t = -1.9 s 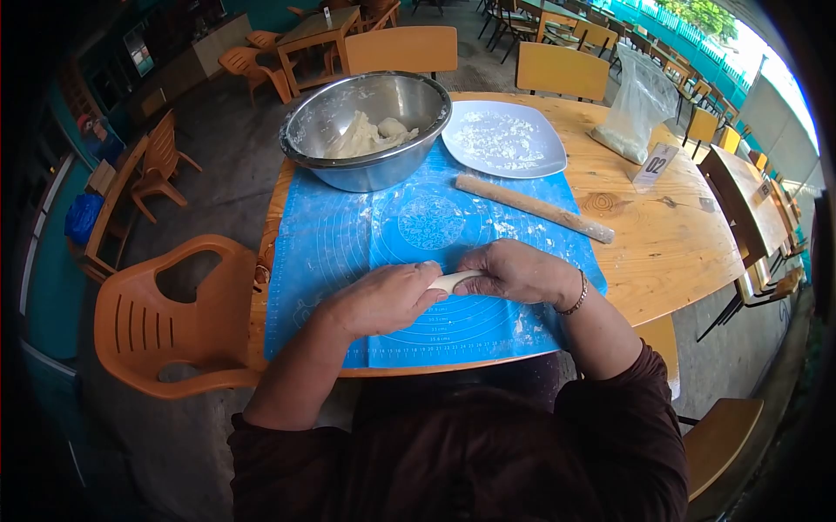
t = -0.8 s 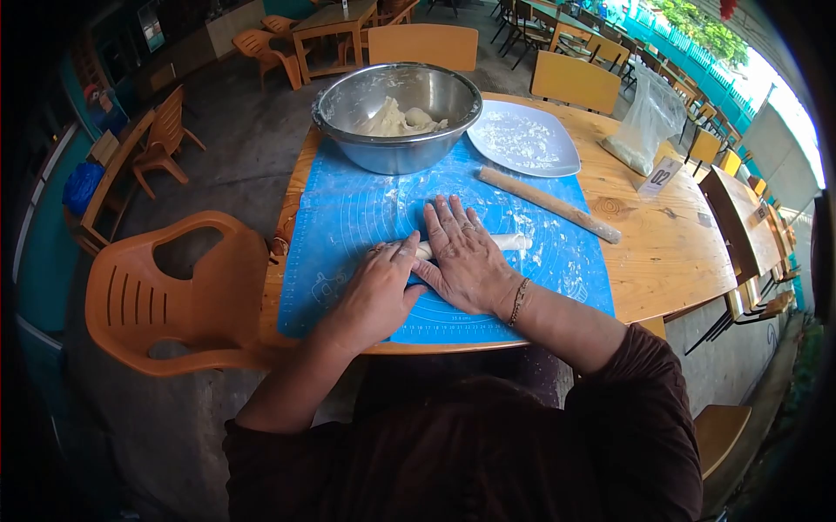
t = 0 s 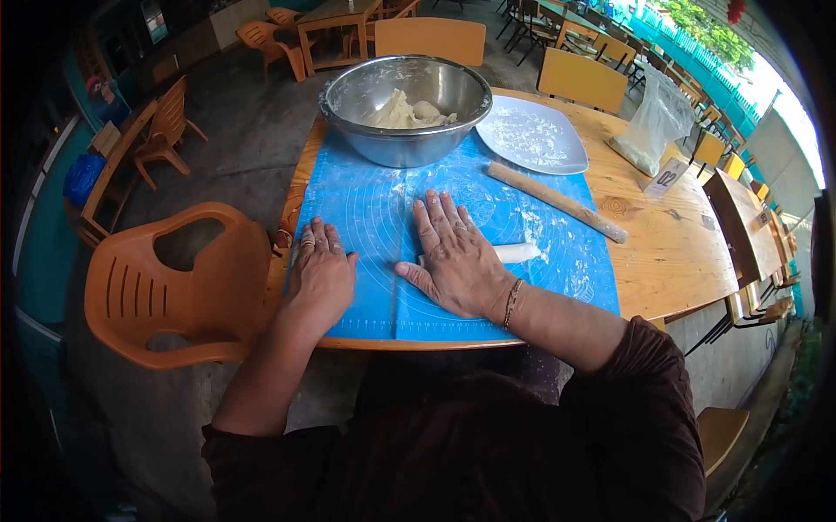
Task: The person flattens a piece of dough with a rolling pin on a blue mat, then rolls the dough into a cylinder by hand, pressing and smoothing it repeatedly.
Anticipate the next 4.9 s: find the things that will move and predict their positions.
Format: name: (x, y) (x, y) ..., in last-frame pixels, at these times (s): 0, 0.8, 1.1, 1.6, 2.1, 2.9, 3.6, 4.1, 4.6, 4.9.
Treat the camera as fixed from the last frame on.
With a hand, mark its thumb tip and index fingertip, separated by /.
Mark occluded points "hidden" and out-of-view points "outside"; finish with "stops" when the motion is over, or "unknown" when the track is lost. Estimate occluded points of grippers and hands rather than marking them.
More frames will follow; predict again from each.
cylinder of white dough: (475, 256) (482, 251) (484, 266) (486, 249) hidden hidden (514, 292) (488, 280) (490, 244) (490, 227)
left hand: (352, 253)/(325, 226) (350, 250)/(325, 226) (349, 252)/(324, 227) (467, 190)/(443, 161) (520, 294)/(483, 213) (529, 256)/(476, 207) (523, 289)/(479, 218) (527, 332)/(490, 248) (502, 216)/(468, 180) (495, 217)/(470, 183)
right hand: (399, 265)/(426, 201) (396, 256)/(426, 194) (402, 290)/(427, 217) (491, 168)/(489, 182) (485, 267)/(489, 209) (488, 258)/(493, 203) (515, 248)/(524, 201) (491, 299)/(494, 237) (478, 203)/(485, 162) (493, 200)/(492, 170)

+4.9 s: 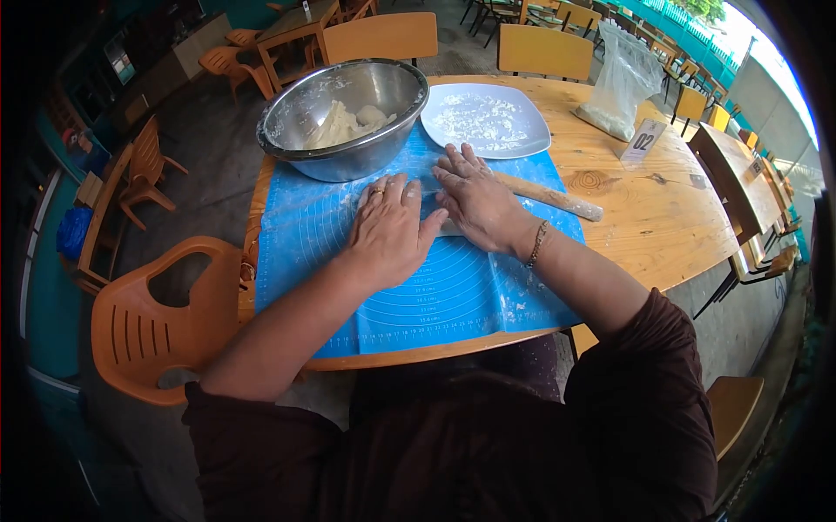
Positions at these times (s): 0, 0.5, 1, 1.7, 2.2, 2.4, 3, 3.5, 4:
cylinder of white dough: (441, 228) (423, 237) (423, 237) (425, 255) (427, 269) (429, 285) (436, 294) (430, 274) (431, 294)
left hand: (441, 219)/(415, 186) (402, 301)/(355, 231) (388, 313)/(342, 237) (442, 208)/(422, 173) (431, 315)/(402, 250) (430, 357)/(402, 278) (397, 308)/(401, 287) (392, 266)/(393, 247) (442, 318)/(410, 253)
right hand: (441, 200)/(440, 167) (563, 257)/(583, 225) (582, 273)/(592, 270) (429, 227)/(435, 172) (449, 316)/(447, 251) (465, 346)/(458, 287) (483, 302)/(474, 283) (475, 247)/(464, 230) (439, 315)/(441, 253)

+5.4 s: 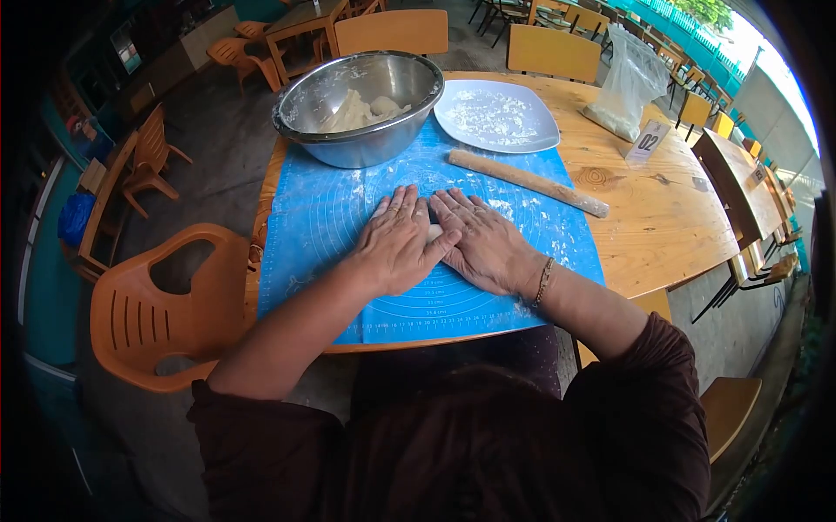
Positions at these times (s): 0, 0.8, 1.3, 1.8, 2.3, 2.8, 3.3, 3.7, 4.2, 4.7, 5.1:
cylinder of white dough: (435, 234) (443, 278) (453, 308) (430, 228) (440, 241) (446, 281) (432, 227) (435, 245) (439, 271) (440, 295) (441, 314)
left hand: (456, 234)/(418, 195) (470, 291)/(426, 210) (430, 328)/(434, 288) (389, 241)/(399, 220) (476, 262)/(432, 207) (428, 314)/(425, 267) (400, 238)/(399, 217) (448, 249)/(405, 196) (456, 366)/(415, 268) (467, 266)/(417, 215) (424, 327)/(426, 286)
right hand: (434, 250)/(436, 198) (456, 274)/(450, 218) (487, 320)/(470, 290) (476, 223)/(465, 211) (448, 254)/(450, 206) (483, 297)/(470, 253) (484, 232)/(470, 208) (417, 258)/(414, 201) (436, 339)/(431, 272) (435, 281)/(422, 224) (464, 324)/(447, 293)

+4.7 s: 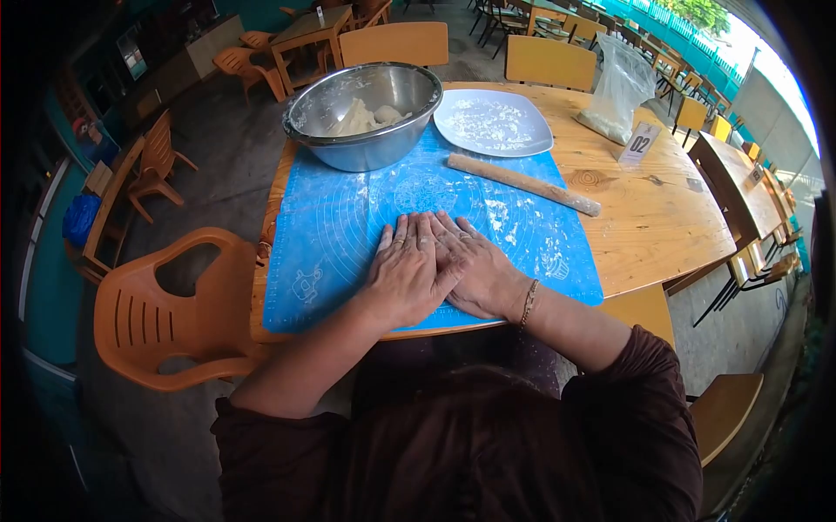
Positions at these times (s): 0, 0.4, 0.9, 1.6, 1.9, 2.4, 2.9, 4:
cylinder of white dough: (439, 287) (440, 305) (423, 217) (430, 255) (438, 269) (429, 244) hidden hidden
left hand: (465, 260)/(418, 215) (424, 319)/(426, 280) (404, 223)/(409, 206) (456, 298)/(413, 231) (453, 342)/(414, 262) (396, 256)/(402, 244) (437, 199)/(416, 184) (466, 246)/(422, 200)
right hand: (435, 276)/(422, 223) (462, 316)/(446, 286) (448, 223)/(436, 214) (441, 302)/(435, 236) (455, 329)/(443, 279) (472, 242)/(464, 238) (416, 222)/(422, 182) (431, 261)/(422, 206)

